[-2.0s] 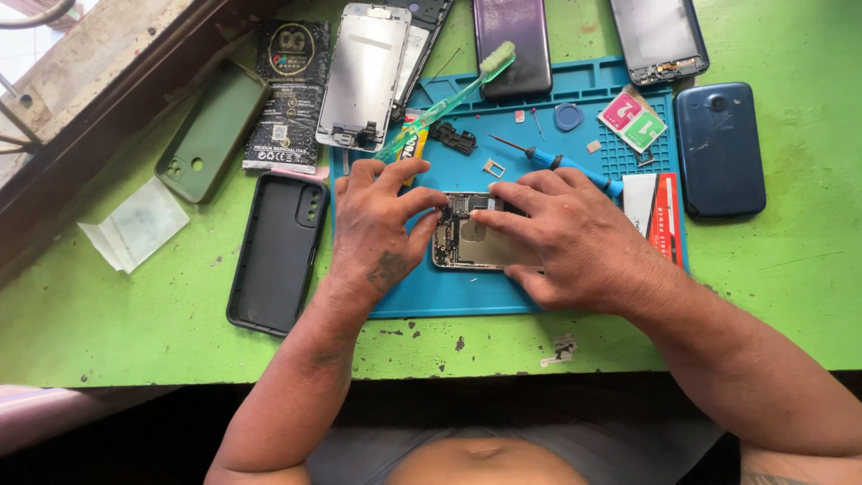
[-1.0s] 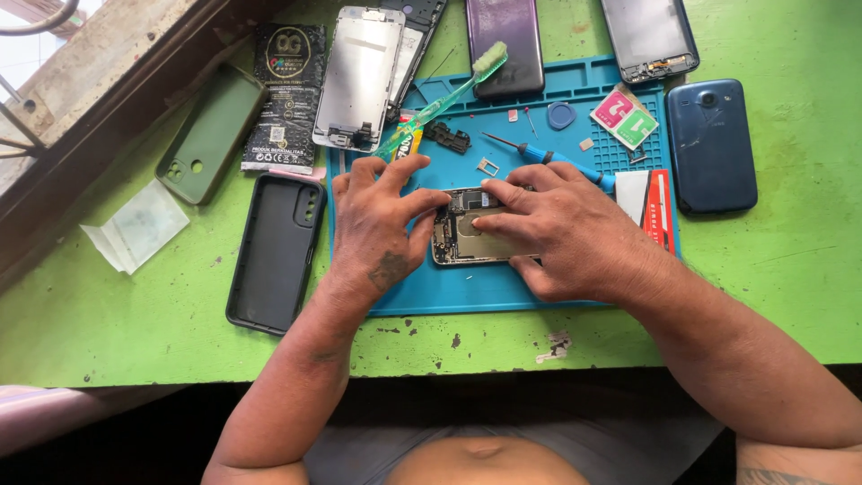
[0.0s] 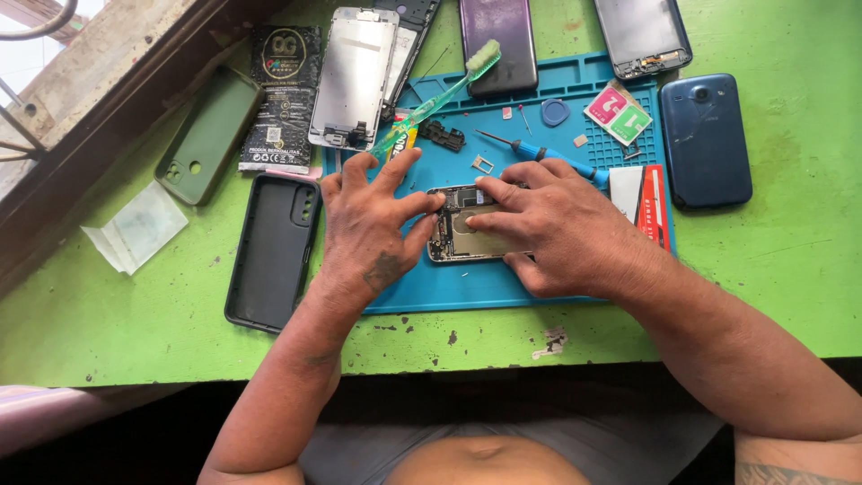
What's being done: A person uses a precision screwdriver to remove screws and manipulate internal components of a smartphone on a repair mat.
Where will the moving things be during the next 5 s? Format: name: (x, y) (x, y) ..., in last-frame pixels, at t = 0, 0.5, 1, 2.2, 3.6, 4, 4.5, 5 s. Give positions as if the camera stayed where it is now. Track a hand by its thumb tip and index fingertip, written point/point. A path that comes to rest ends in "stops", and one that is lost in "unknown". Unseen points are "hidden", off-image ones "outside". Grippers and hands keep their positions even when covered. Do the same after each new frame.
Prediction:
right hand: (508, 254)/(472, 224) (474, 249)/(467, 218) (464, 241)/(465, 219) (462, 242)/(466, 219) stops

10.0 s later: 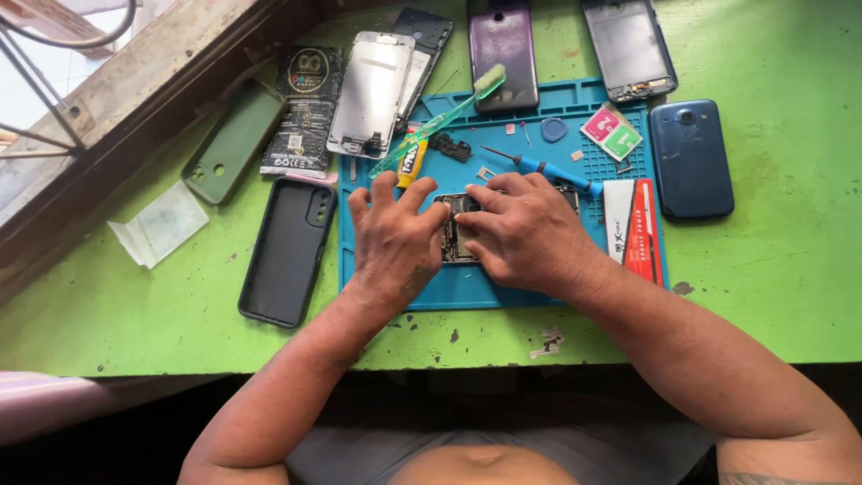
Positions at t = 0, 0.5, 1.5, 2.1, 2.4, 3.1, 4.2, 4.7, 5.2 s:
left hand: (433, 217)/(440, 217) (407, 201)/(428, 198) (421, 259)/(424, 252) (441, 266)/(439, 249) (442, 263)/(438, 248) (442, 266)/(442, 249) (431, 261)/(449, 252) (423, 260)/(448, 257) (428, 259)/(438, 252)
right hand: (462, 242)/(464, 221) (469, 239)/(467, 225) (485, 217)/(478, 212) (476, 228)/(473, 228) (476, 225)/(474, 226) (476, 228)/(474, 226) (470, 241)/(463, 240) (474, 244)/(465, 252) (485, 240)/(466, 249)

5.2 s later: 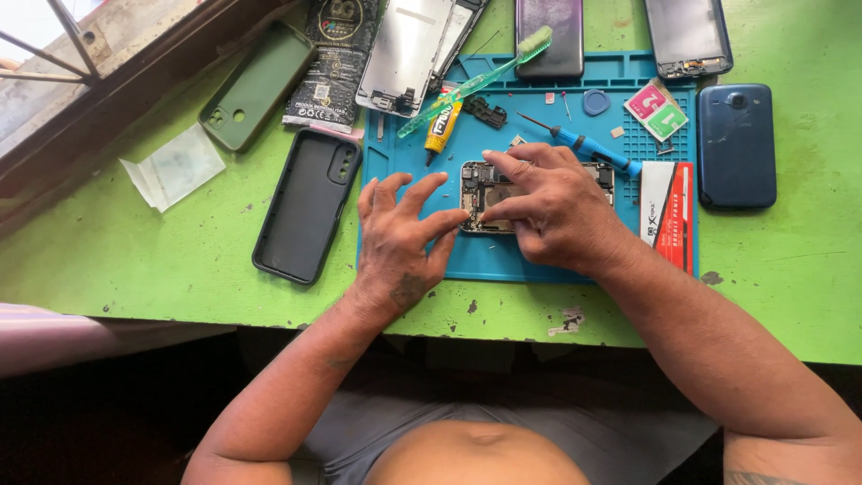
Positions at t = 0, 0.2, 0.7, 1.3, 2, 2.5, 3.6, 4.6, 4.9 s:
left hand: (452, 226)/(463, 220) (457, 231)/(464, 220) (459, 234)/(463, 217) (459, 234)/(466, 216) (459, 233)/(465, 217) (460, 232)/(469, 215) (459, 236)/(479, 220) stops
right hand: (513, 212)/(493, 220) (513, 208)/(491, 217) (514, 209)/(485, 213) (518, 209)/(489, 213) (517, 211)/(492, 220) (521, 205)/(491, 213) (588, 127)/(563, 119) (599, 153)/(579, 120) (609, 152)/(587, 122)

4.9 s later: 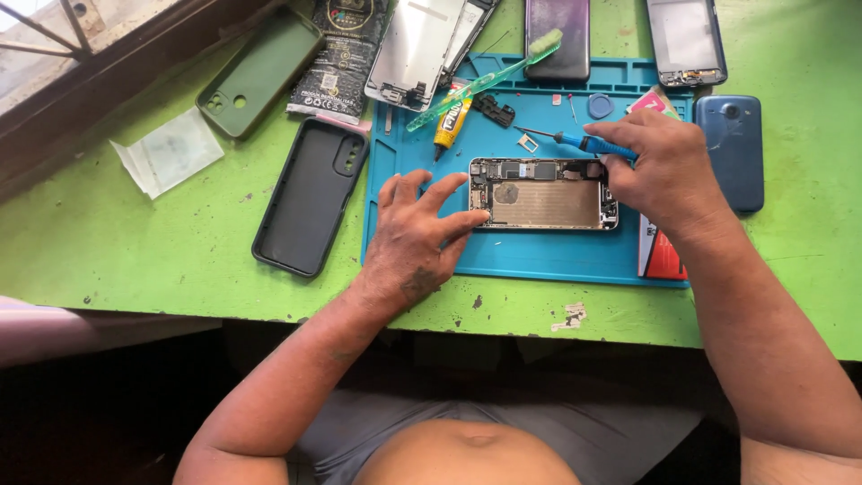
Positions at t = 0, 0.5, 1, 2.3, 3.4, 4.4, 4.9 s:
blue precision screwdriver: (583, 143) (632, 141) (589, 134) (607, 110) (557, 154) (549, 156) (548, 155)
left hand: (469, 234)/(485, 218) (469, 233)/(484, 219) (468, 233)/(478, 217) (527, 148)/(521, 144) (474, 203)/(474, 202) (478, 214)/(472, 202) (483, 210)/(477, 200)
right hand: (609, 154)/(589, 124) (644, 140)/(655, 124) (617, 100)/(627, 62) (646, 82)/(657, 54) (581, 127)/(586, 100) (574, 125)/(570, 104) (568, 122)/(571, 91)

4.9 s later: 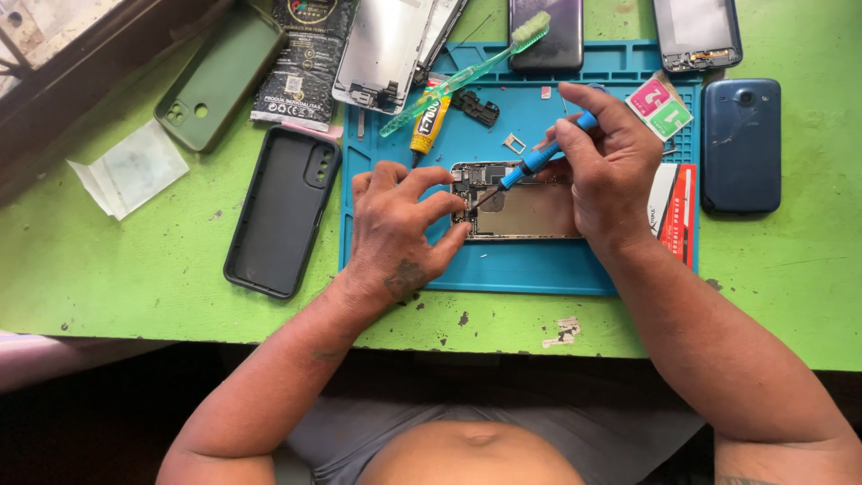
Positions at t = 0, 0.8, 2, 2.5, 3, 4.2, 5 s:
blue precision screwdriver: (535, 162) (527, 154) (525, 151) (520, 154) (496, 158) (471, 141) hidden
right hand: (558, 122)/(561, 86) (533, 123)/(567, 44) (530, 116)/(571, 29) (523, 130)/(565, 28) (492, 156)/(491, 48) (465, 158)/(442, 39) (447, 174)/(402, 94)

